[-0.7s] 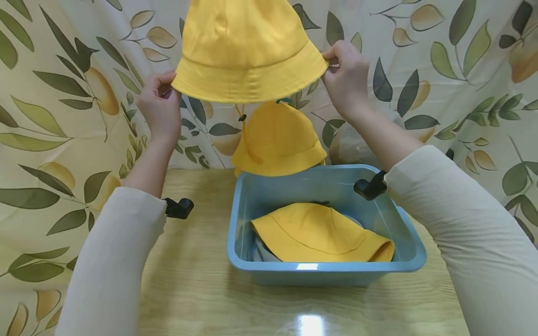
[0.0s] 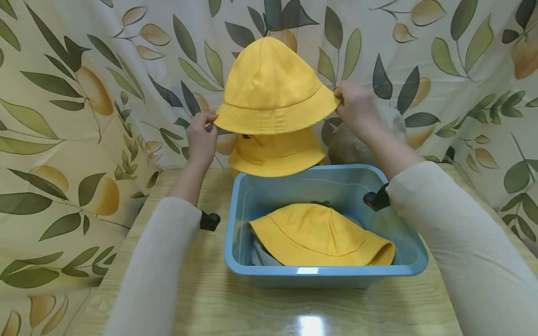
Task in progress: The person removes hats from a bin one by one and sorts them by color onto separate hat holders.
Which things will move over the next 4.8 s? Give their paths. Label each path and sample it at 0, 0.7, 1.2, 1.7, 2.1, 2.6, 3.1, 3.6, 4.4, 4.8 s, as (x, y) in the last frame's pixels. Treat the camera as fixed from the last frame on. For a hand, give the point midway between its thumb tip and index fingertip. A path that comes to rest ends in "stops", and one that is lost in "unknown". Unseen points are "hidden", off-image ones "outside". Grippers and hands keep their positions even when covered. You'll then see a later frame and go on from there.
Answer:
yellow bucket hat: (272, 88) (273, 122) (274, 132) stops
left hand: (225, 120) (238, 152) (240, 158) (238, 161) (236, 172) (248, 203) (257, 231) (258, 236) stops
right hand: (348, 98) (342, 129) (336, 145) (341, 144) (339, 140) (317, 158) (290, 185) (272, 217) (281, 224) (296, 214)

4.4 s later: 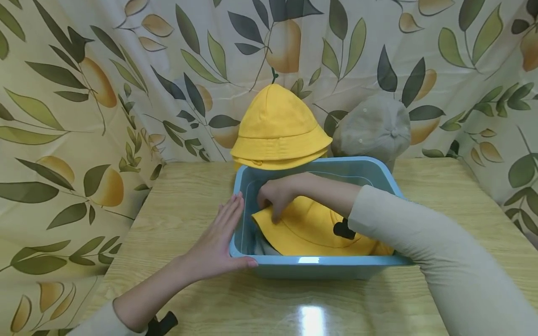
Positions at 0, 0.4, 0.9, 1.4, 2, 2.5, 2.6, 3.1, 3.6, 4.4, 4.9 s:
yellow bucket hat: (313, 229) (322, 224) (319, 211) (314, 195) (302, 176) (308, 174) (308, 175) (309, 171) (306, 170) (301, 158) (300, 136)
left hand: (261, 227) (261, 227) (265, 221) (295, 210) (291, 195) (300, 187) (305, 185) (310, 188) (286, 170) (226, 163) (227, 149)
right hand: (283, 216) (298, 207) (316, 178) (324, 154) (319, 127) (309, 166) (309, 166) (315, 168) (346, 173) (393, 152) (390, 135)

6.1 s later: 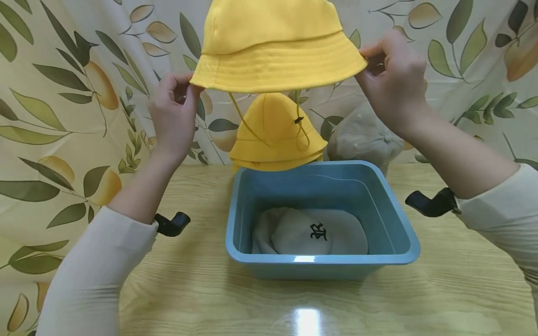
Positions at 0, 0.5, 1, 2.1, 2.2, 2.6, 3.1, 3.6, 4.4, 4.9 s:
yellow bucket hat: (274, 39) (256, 37) (264, 65) (270, 118) stops
left hand: (209, 79) (207, 72) (223, 98) (235, 144) (237, 146) (240, 150) (245, 155) (254, 178) (265, 223) (264, 225)
right hand: (367, 54) (344, 48) (335, 76) (331, 130) (331, 132) (331, 136) (333, 135) (322, 132) (287, 173) (281, 209)

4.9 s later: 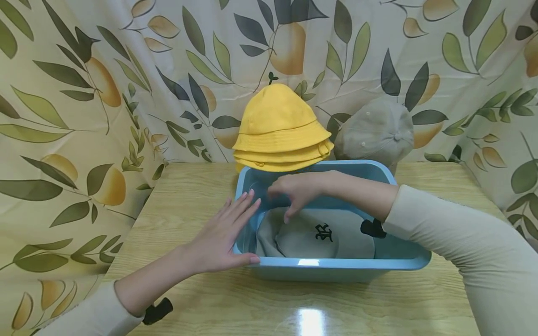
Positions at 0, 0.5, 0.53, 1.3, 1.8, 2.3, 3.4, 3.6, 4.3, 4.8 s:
gray baseball cap with black letter: (314, 234) (313, 235) (313, 235) (314, 233) (305, 219) (294, 187) (284, 168) (284, 169) (289, 118) (318, 77)
right hand: (286, 210) (299, 229) (300, 229) (312, 222) (317, 194) (313, 157) (317, 131) (321, 121) (332, 161) (386, 111)

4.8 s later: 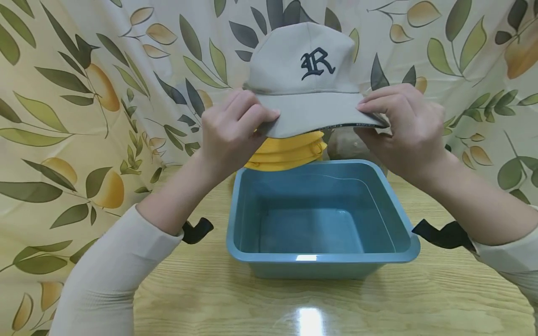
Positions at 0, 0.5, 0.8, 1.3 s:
gray baseball cap with black letter: (306, 79) (356, 45) (376, 47) (377, 84)
left hand: (279, 110) (320, 73) (346, 77) (358, 111)
right hand: (370, 111) (414, 80) (429, 80) (426, 105)

